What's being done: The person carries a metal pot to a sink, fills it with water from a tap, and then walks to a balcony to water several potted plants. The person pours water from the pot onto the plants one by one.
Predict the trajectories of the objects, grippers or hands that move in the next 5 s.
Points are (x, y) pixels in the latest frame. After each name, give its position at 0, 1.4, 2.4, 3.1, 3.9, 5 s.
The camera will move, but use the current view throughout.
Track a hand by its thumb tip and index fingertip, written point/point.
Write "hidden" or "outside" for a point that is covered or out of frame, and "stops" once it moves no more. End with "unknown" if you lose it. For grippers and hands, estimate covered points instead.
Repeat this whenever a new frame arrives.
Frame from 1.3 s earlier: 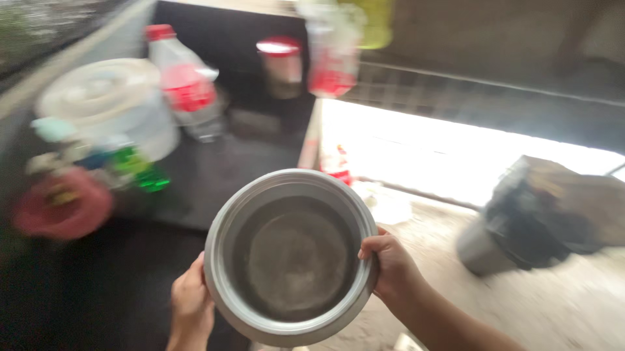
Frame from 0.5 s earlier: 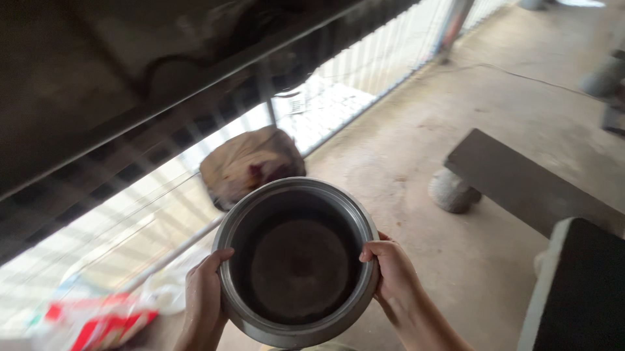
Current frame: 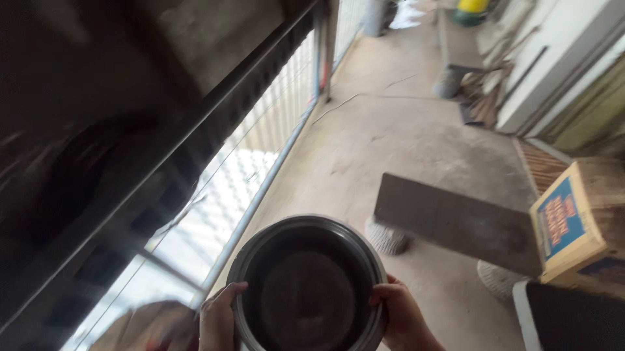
metal pot: (308, 290) (357, 41) (404, 14) outside outside outside
left hand: (234, 288)/(245, 286) (331, 27)/(334, 33) (375, 28)/(373, 33) outside outside outside
right hand: (371, 297)/(362, 278) (384, 51)/(384, 48) outside outside outside outside

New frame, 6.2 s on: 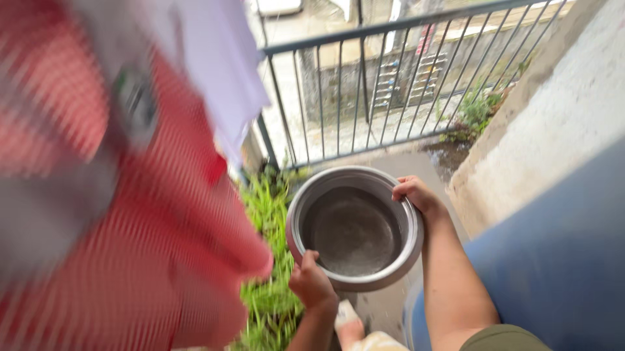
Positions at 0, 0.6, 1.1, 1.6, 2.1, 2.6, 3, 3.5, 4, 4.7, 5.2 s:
metal pot: (354, 227) (353, 109) (362, 63) (407, 26) (423, 4) outside outside outside outside outside outside
left hand: (312, 255)/(312, 252) (310, 109)/(313, 113) (331, 44)/(334, 51) (379, 6)/(378, 16) outside outside outside outside outside outside outside
right hand: (395, 194)/(393, 194) (397, 99)/(392, 97) (396, 74)/(400, 71) (443, 37)/(447, 35) (451, 13)/(456, 16) (454, 7)/(462, 11) (497, 4)/(501, 4) outside outside outside outside

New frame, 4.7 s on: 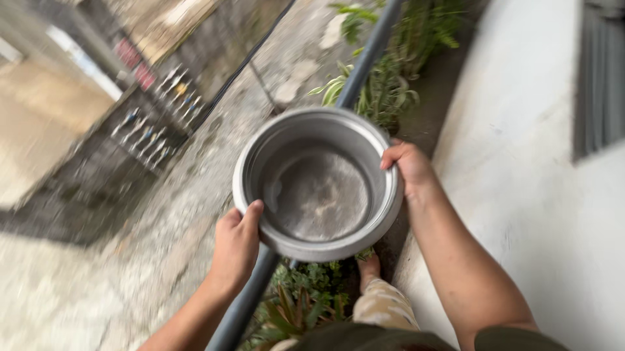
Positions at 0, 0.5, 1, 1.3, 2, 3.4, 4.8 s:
metal pot: (317, 183) (396, 77) (407, 66) (407, 76) (431, 33) (435, 43) (444, 57)
left hand: (256, 203)/(265, 222) (326, 105)/(343, 121) (351, 116)/(353, 121) (357, 111)/(367, 116) (374, 87)/(380, 89) (386, 86)/(381, 81) (385, 100)/(390, 106)
right hand: (385, 163)/(374, 148) (449, 62)/(438, 47) (468, 54)/(457, 40) (467, 72)/(459, 60) (478, 23)/(472, 12) (477, 39)/(482, 35) (485, 60)/(490, 52)

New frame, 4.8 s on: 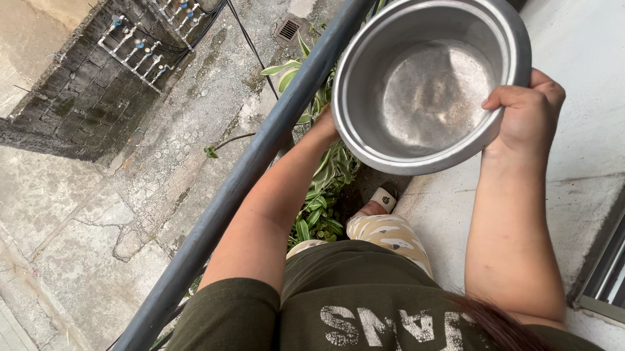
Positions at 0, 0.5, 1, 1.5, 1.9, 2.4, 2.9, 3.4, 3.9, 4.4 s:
metal pot: (431, 82) (432, 82) (428, 84) (426, 93) (427, 93) (429, 93) (440, 91) (444, 80) (456, 74) (461, 77)
left hand: (358, 100)/(366, 106) (372, 97)/(376, 96) (334, 171)/(334, 140) (376, 122)/(377, 128) (362, 103)/(367, 108) (388, 111)/(394, 117) (360, 106)/(365, 113) (361, 92)/(372, 96) (372, 81)/(383, 84) (377, 92)/(387, 91)
right hand: (493, 104)/(504, 94) (494, 104)/(510, 104) (488, 108)/(502, 108) (485, 118)/(494, 116) (483, 120)/(492, 116) (484, 122)/(495, 119) (492, 123)/(500, 120) (498, 108)/(506, 109) (511, 100)/(525, 102) (513, 100)/(528, 104)

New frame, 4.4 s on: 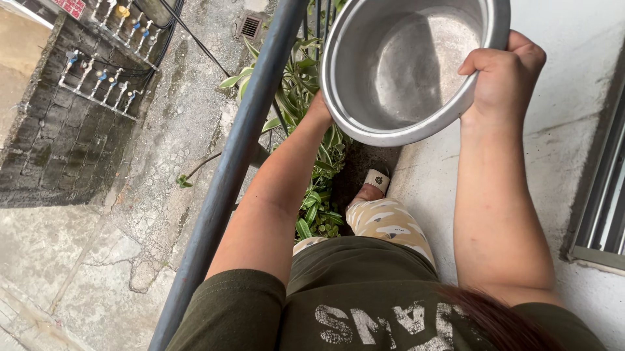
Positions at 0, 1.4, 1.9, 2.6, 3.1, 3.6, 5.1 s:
metal pot: (414, 53) (400, 60) (410, 41) (404, 0) outside (401, 6) outside
left hand: (342, 79)/(352, 76) (315, 84)/(330, 78) (326, 98)/(335, 100) (325, 82)/(328, 92) (334, 78)/(332, 75) (346, 89)/(350, 95) (339, 55)/(341, 48)
right hand: (470, 66)/(485, 67) (455, 68)/(463, 70) (472, 49)/(482, 44) (473, 10)/(484, 4) (469, 12)/(483, 5) (467, 14)/(478, 0) outside

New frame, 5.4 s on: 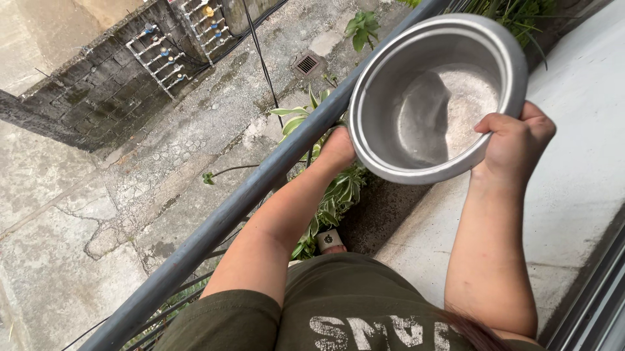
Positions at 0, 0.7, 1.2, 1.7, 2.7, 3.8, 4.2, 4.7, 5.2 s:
metal pot: (436, 98) (434, 109) (440, 102) (450, 94) (437, 110) (447, 105) (447, 107) (436, 118) (433, 111)
left hand: (366, 134)/(370, 135) (357, 124)/(365, 131) (372, 132)/(372, 140) (367, 136)/(371, 137) (360, 142)/(359, 138) (336, 128)/(336, 130) (347, 148)/(332, 154) (368, 184)/(356, 155) (374, 172)/(372, 172)
right hand: (487, 127)/(495, 129) (487, 132)/(494, 127) (490, 127)/(497, 128) (502, 129)/(512, 127) (480, 151)/(489, 147) (499, 137)/(506, 130) (496, 139)/(503, 136) (475, 151)/(483, 151) (472, 143)/(483, 147)

